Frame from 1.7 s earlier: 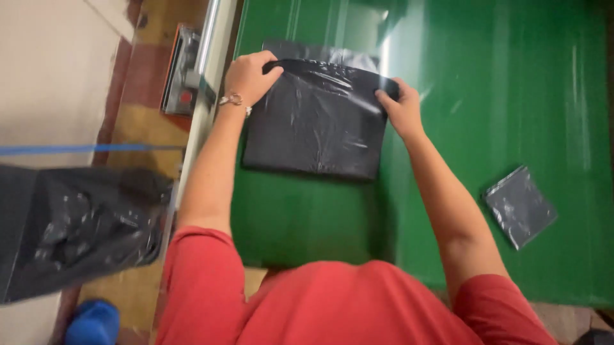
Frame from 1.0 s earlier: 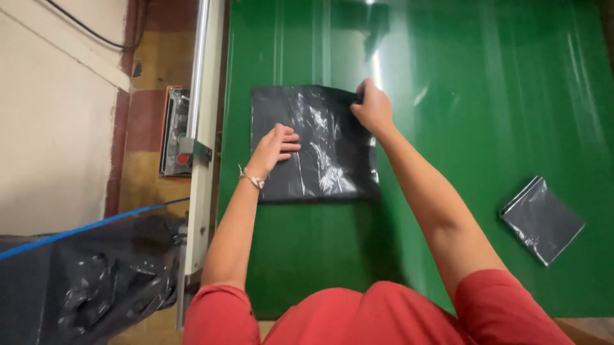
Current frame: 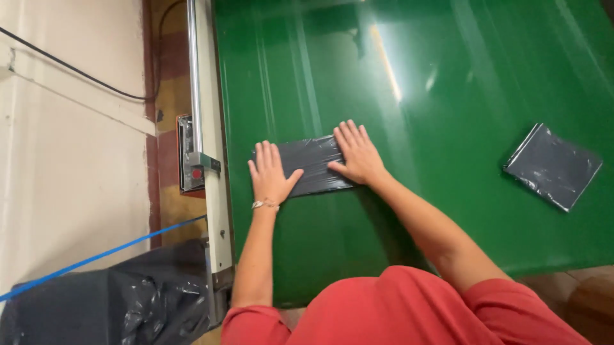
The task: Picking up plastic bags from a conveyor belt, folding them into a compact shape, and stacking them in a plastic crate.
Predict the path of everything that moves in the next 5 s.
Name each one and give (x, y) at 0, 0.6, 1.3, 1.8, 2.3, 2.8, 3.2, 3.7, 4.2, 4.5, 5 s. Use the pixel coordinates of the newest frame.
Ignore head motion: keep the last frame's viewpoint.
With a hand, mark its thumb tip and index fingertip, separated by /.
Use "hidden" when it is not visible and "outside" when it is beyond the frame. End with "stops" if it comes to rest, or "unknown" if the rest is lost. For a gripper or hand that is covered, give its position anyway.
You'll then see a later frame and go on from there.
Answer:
black plastic bag: (309, 166) (324, 184) (336, 181) (497, 188) (562, 163) (555, 162) (606, 183) outside outside outside outside
left hand: (301, 172)/(274, 146) (309, 239)/(306, 237) (320, 173)/(306, 172) (478, 177)/(465, 169) (546, 142)/(528, 139) (534, 145)/(521, 137) (590, 158)/(592, 147) outside outside outside outside
right hand: (326, 165)/(335, 129) (310, 238)/(304, 226) (347, 182)/(347, 182) (504, 204)/(535, 178) (582, 179)/outside (583, 177)/(612, 156) (608, 194)/outside outside outside outside outside

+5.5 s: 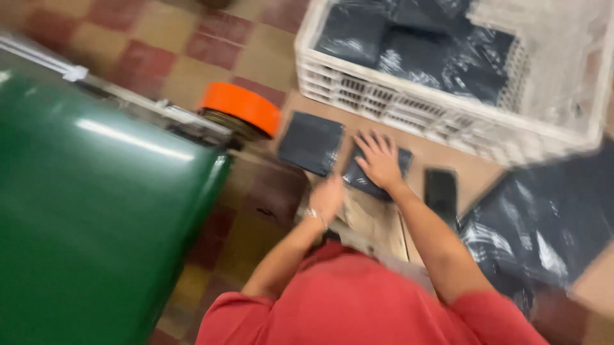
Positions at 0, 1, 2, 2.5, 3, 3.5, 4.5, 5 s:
black plastic bag: (376, 167) hidden hidden hidden hidden hidden (335, 185) (335, 185)
black plastic bag: hidden outside outside outside outside outside (58, 209) (64, 223)
left hand: (344, 189)/(338, 187) outside outside outside outside outside (148, 321)/(113, 306) (156, 309)/(129, 301)
right hand: (357, 159)/(356, 137) (99, 334)/(99, 331) (80, 315)/(80, 310) (103, 275)/(103, 269) (116, 247)/(114, 243) (125, 229)/(121, 220) (140, 209)/(151, 183) (164, 218)/(175, 201)

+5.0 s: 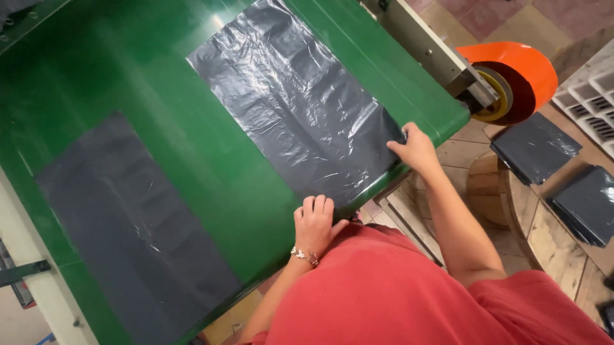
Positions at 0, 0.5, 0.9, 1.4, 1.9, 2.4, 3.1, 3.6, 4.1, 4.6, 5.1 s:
black plastic bag: (296, 103) (303, 100) (302, 90) (290, 99) (285, 98) (290, 97) (294, 104) (295, 102) (318, 107) (309, 122) (309, 122)
black plastic bag: (136, 230) (136, 230) (136, 230) (136, 230) (136, 230) (136, 230) (136, 230) (136, 230) (136, 230) (136, 230) (128, 241)
left hand: (346, 222)/(329, 203) (350, 214)/(331, 200) (326, 201)/(320, 196) (237, 107)/(222, 119) (222, 76)/(203, 69) (209, 104)/(247, 90) (286, 112)/(266, 94) (290, 159)/(280, 149) (275, 99)/(289, 114) (282, 136)/(261, 134) (203, 333)/(163, 314)
right hand: (388, 146)/(403, 135) (395, 127)/(404, 102) (396, 115)/(399, 96) (339, 11)/(323, 46) (283, 40)/(283, 15) (298, 47)/(299, 34) (272, 115)/(262, 90) (300, 130)/(281, 105) (332, 111)/(323, 112) (336, 144)/(337, 131) (232, 311)/(195, 305)

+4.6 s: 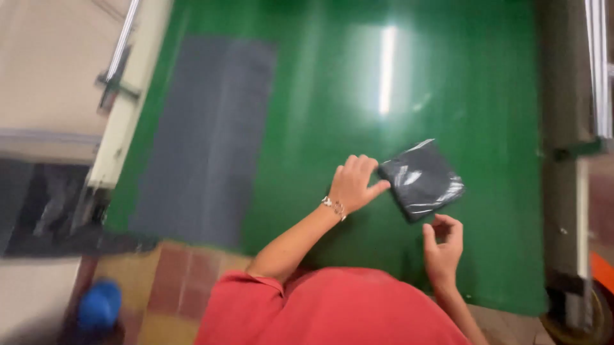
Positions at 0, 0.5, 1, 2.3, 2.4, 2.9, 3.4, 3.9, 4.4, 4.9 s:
black plastic bag: (206, 141) (237, 153) (240, 148) (246, 171) (245, 170) (246, 141) (263, 125) (268, 122) (261, 117) (251, 133)
left hand: (389, 185)/(374, 168) (219, 258)/(207, 226) (196, 222)/(192, 220) (196, 232)/(195, 222) (194, 225)/(192, 220) (130, 138)/(172, 152) (172, 78)/(189, 83) (193, 74)/(186, 65) (173, 86)/(214, 94) (190, 128)/(180, 112)
right hand: (428, 226)/(439, 217) (247, 267)/(229, 242) (240, 237)/(234, 232) (234, 247)/(237, 224) (233, 236)/(237, 226) (236, 133)/(237, 134) (256, 71)/(257, 75) (267, 78)/(269, 60) (252, 77)/(251, 68) (243, 139)/(240, 138)

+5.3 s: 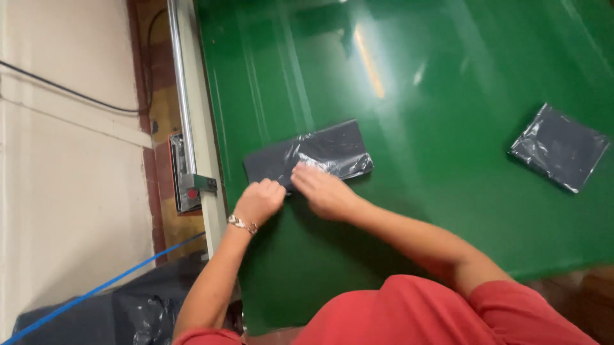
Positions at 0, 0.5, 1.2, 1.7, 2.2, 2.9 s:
black plastic bag: (309, 156) (334, 185) (462, 173) (567, 141) (565, 141) outside
left hand: (280, 194)/(276, 196) (301, 161)/(314, 179) (461, 169)/(445, 166) (548, 125)/(538, 115) (534, 125)/(523, 112) outside
right hand: (310, 195)/(293, 178) (355, 199)/(348, 199) (457, 189)/(473, 166) (587, 156)/outside (605, 161)/outside outside

